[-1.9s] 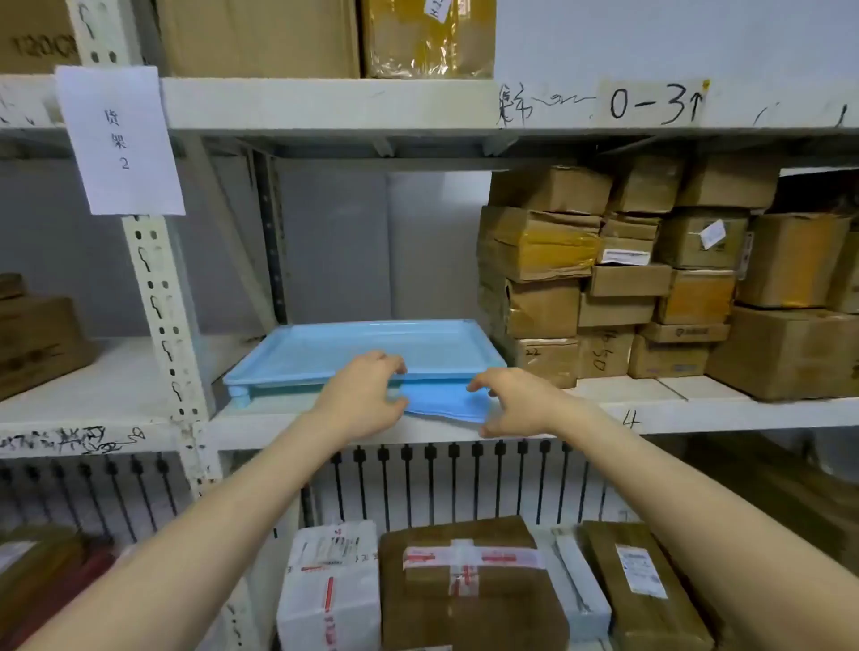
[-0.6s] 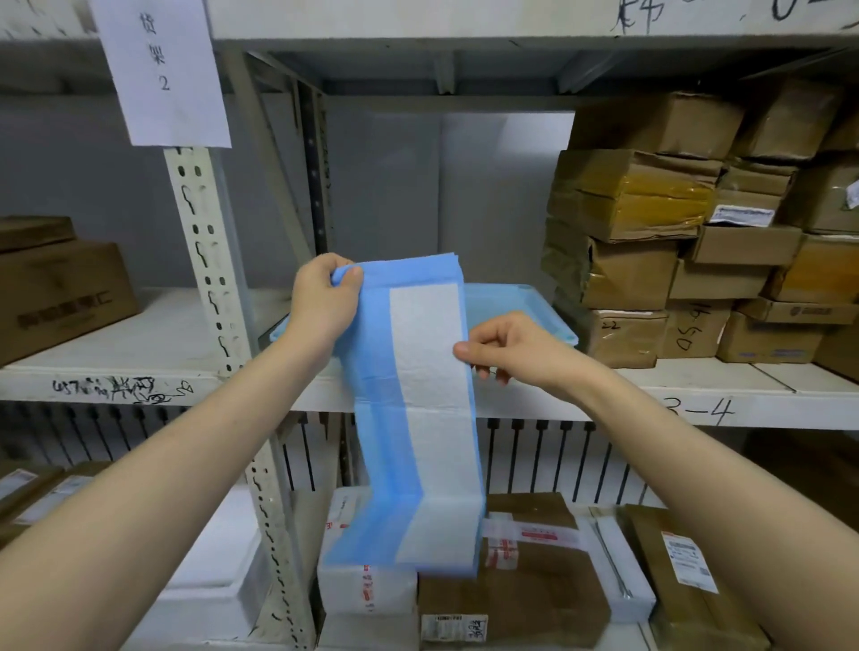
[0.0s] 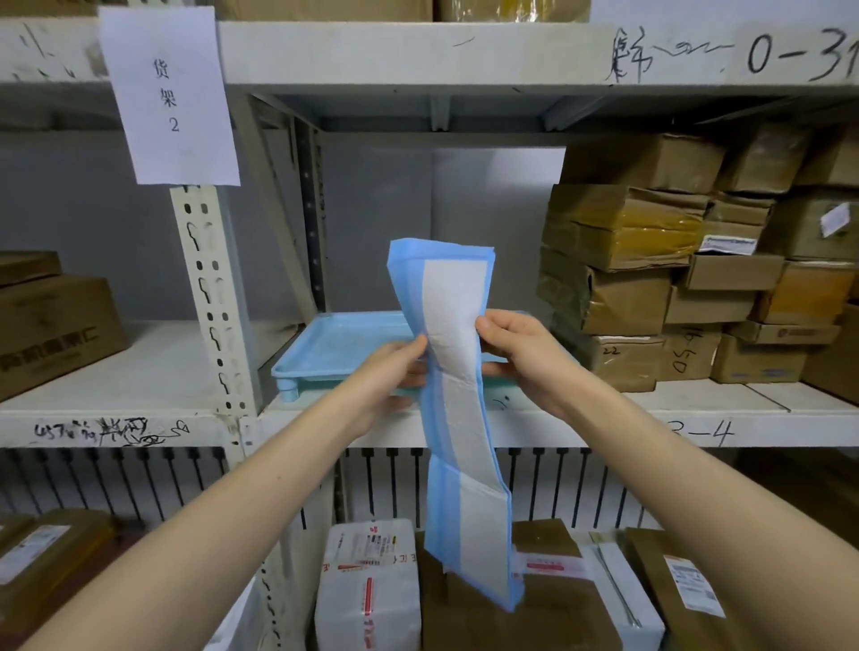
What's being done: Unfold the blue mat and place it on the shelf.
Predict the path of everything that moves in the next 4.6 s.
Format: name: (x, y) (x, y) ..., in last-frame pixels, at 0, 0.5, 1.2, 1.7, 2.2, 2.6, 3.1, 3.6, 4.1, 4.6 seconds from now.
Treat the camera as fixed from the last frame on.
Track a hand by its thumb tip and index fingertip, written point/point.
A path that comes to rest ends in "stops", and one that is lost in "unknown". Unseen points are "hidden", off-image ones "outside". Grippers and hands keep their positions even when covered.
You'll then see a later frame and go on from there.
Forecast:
blue and white mat: (459, 416) (460, 419) (443, 421) (451, 381) (464, 313) (473, 353) (485, 358) (488, 418) (440, 366) (394, 375)
left hand: (427, 331)/(437, 353) (445, 327)/(456, 335) (421, 345)/(405, 350) (413, 301)/(422, 309) (304, 315)/(295, 338) (309, 306)/(280, 338) (369, 318)/(379, 307) (316, 297)/(304, 313) (292, 252)/(290, 252) (325, 279)/(283, 263)
right hand: (472, 318)/(452, 329) (486, 317)/(472, 336) (562, 352)/(565, 370) (465, 364)/(493, 368) (590, 331)/(579, 331) (647, 359)/(642, 362) (603, 317)/(589, 316) (641, 324)/(649, 328) (610, 287)/(598, 283) (495, 290)/(495, 283)

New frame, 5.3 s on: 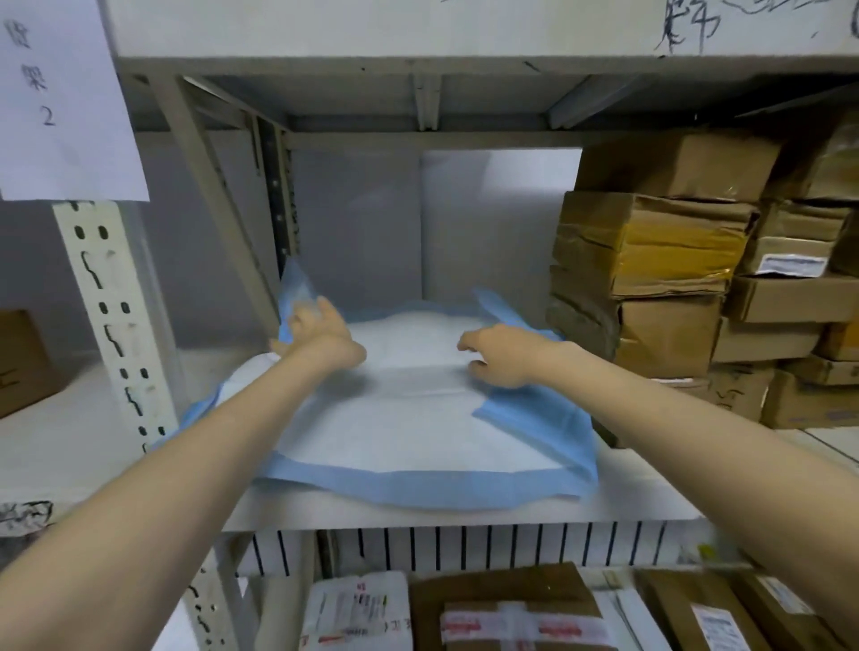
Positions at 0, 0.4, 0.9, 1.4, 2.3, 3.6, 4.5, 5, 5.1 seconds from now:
blue and white mat: (409, 403) (410, 405) (420, 411) (438, 412) (414, 430) (415, 419) (412, 383) stops
left hand: (354, 348)/(321, 300) (388, 407)/(382, 407) (348, 415)/(353, 412) (424, 397)/(398, 406) (373, 380)/(360, 363) (376, 355)/(368, 343) (328, 410)/(292, 398) (356, 423)/(335, 426) (346, 419)/(329, 429)
right hand: (472, 362)/(467, 349) (507, 397)/(504, 386) (594, 405)/(578, 407) (519, 410)/(544, 401) (417, 372)/(439, 355) (434, 287)/(433, 288) (474, 387)/(504, 370) (445, 433)/(449, 416) (475, 427)/(470, 424)

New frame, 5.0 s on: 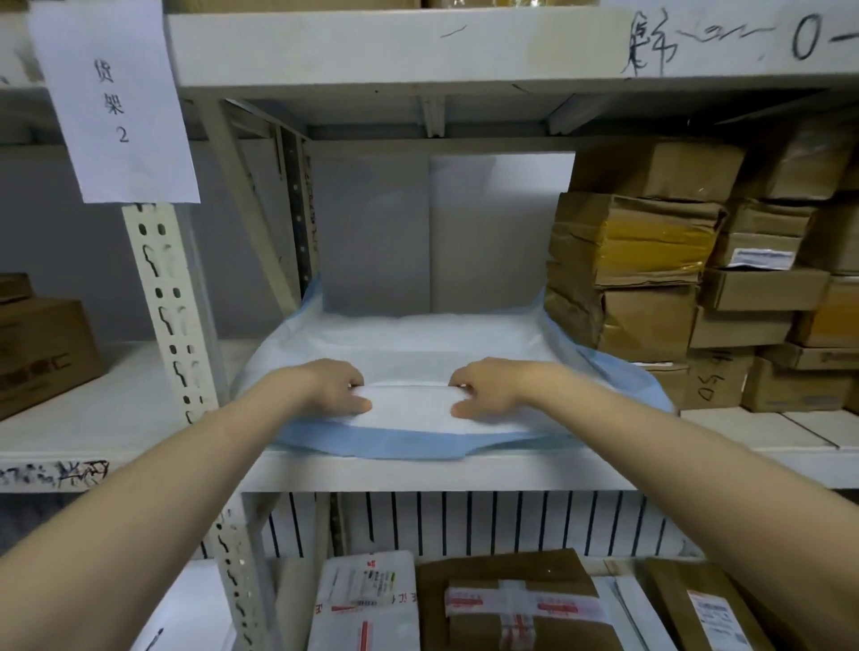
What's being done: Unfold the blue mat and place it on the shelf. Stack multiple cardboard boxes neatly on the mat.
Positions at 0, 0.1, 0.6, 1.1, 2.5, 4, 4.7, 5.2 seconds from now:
blue and white mat: (423, 378) (421, 374) (419, 376) (430, 400) stops
flat brown cardboard box: (658, 169) (658, 169) (658, 169) (658, 169) (461, 200) (341, 327) (327, 350) (320, 353)
left hand: (369, 399)/(350, 402) (359, 396)/(345, 403) (401, 413)/(391, 415) (484, 363)/(495, 347) (463, 235)/(470, 222) (293, 339)/(270, 326) (289, 340)/(281, 329) (322, 326)/(314, 334)
right hand: (448, 407)/(452, 395) (474, 403)/(471, 401) (474, 412)/(482, 396) (559, 336)/(580, 346) (512, 211)/(551, 159) (358, 318)/(366, 331) (348, 353)/(357, 365) (344, 346)/(355, 364)

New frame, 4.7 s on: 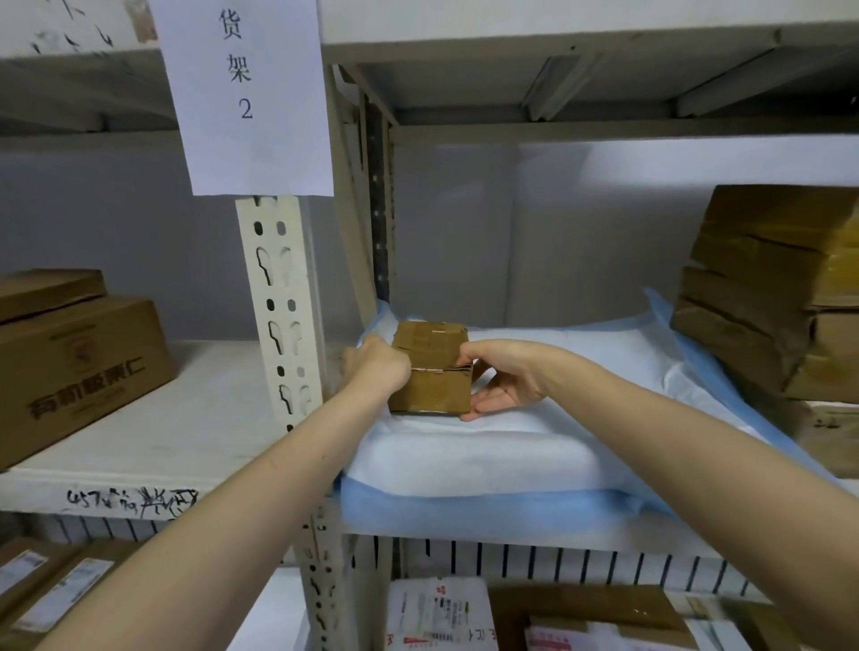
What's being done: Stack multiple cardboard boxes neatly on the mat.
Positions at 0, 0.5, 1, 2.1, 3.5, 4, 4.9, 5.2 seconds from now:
cardboard box with yellow tape: (785, 246) (785, 246) (785, 246) (785, 246) (545, 329) (500, 335) (498, 348) (510, 347)
left hand: (386, 354)/(371, 340) (425, 340)/(411, 348) (466, 357)/(420, 350) (524, 357)/(525, 332) (468, 380)/(466, 372) (476, 356)/(473, 331) (492, 300)/(472, 292) (488, 282)/(487, 291)
right hand: (454, 372)/(459, 384) (452, 364)/(459, 384) (452, 366)/(467, 388) (562, 330)/(551, 321) (548, 306)/(623, 278) (512, 363)/(522, 294) (530, 337)/(533, 301) (525, 330)/(557, 308)

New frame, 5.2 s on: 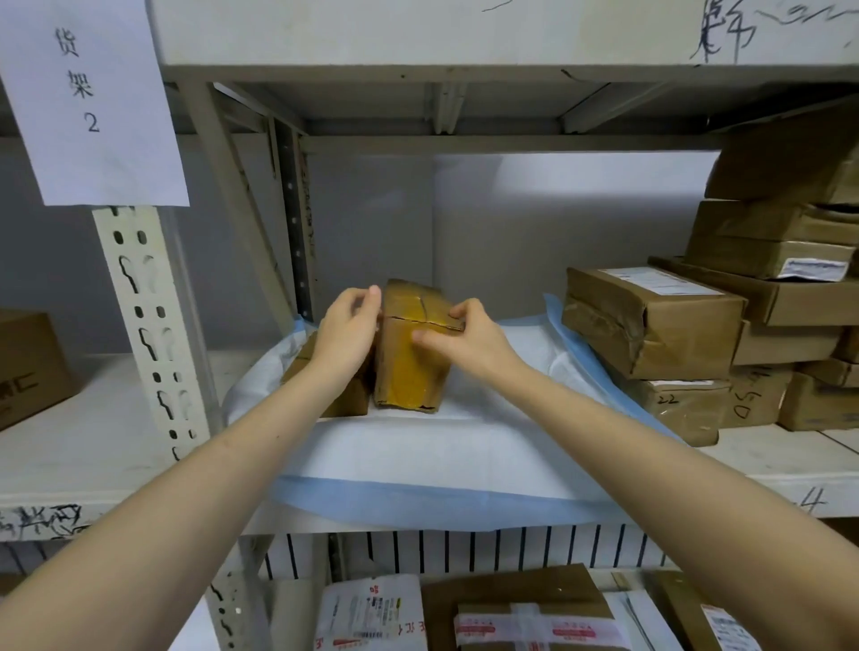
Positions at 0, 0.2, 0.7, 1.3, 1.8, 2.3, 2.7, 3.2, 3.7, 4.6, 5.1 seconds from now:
blue and white mat: (436, 430) (436, 430) (436, 430) (436, 430) (436, 430) (436, 430) (436, 430) (436, 430) (436, 430) (454, 430) (439, 433)
cardboard box with yellow tape: (412, 346) (446, 354) (527, 356) (541, 360) (538, 371) (526, 371) (535, 368) (537, 355) (537, 355) (519, 365) (522, 363)
larger cardboard box with white label: (654, 322) (654, 322) (654, 322) (646, 321) (647, 320) (651, 319) (607, 270) (450, 295) (420, 359) stops
left hand: (376, 286)/(381, 294) (415, 279)/(435, 295) (521, 363)/(495, 326) (582, 388)/(591, 308) (579, 355)/(582, 344) (568, 389)/(569, 317) (575, 388)/(548, 323) (380, 264)/(405, 299) (385, 306)/(390, 326) (542, 378)/(523, 328) (526, 377)/(522, 330)
right hand: (410, 329)/(449, 309) (428, 306)/(493, 311) (537, 356)/(579, 315) (620, 379)/(644, 276) (616, 353)/(641, 282) (614, 347)/(644, 278) (582, 316)/(628, 231) (436, 354)/(425, 272) (381, 394)/(379, 326) (575, 393)/(572, 397) (570, 386)/(578, 391)

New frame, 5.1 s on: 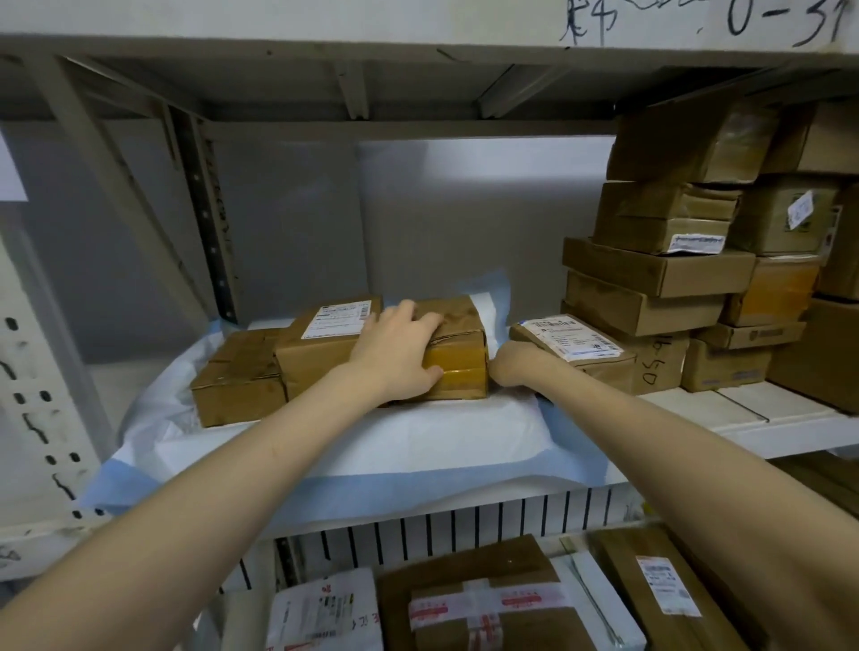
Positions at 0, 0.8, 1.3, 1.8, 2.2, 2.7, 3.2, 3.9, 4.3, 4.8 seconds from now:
blue and white mat: (369, 427) (343, 428) (352, 421) (348, 423) (332, 424) (375, 426) stops
small labeled cardboard box marked 22: (574, 354) (573, 365) (604, 365) (605, 356) (649, 269) (489, 212) (327, 237) (144, 315) (141, 312) (171, 332)
left hand: (445, 364)/(441, 317) (472, 404)/(466, 406) (484, 408)/(481, 395) (523, 410)/(515, 385) (513, 382)/(509, 376) (325, 247)/(388, 244) (250, 279)/(272, 277) (175, 316)/(180, 330) (174, 294)/(147, 279) (228, 336)/(201, 295)
right hand: (492, 368)/(501, 373) (524, 375)/(565, 326) (536, 370)/(583, 325) (530, 377)/(594, 332) (526, 318)/(581, 246) (465, 227)/(487, 235) (401, 211)/(396, 250) (200, 275)/(221, 272) (242, 293)/(236, 278) (298, 313)/(275, 295)

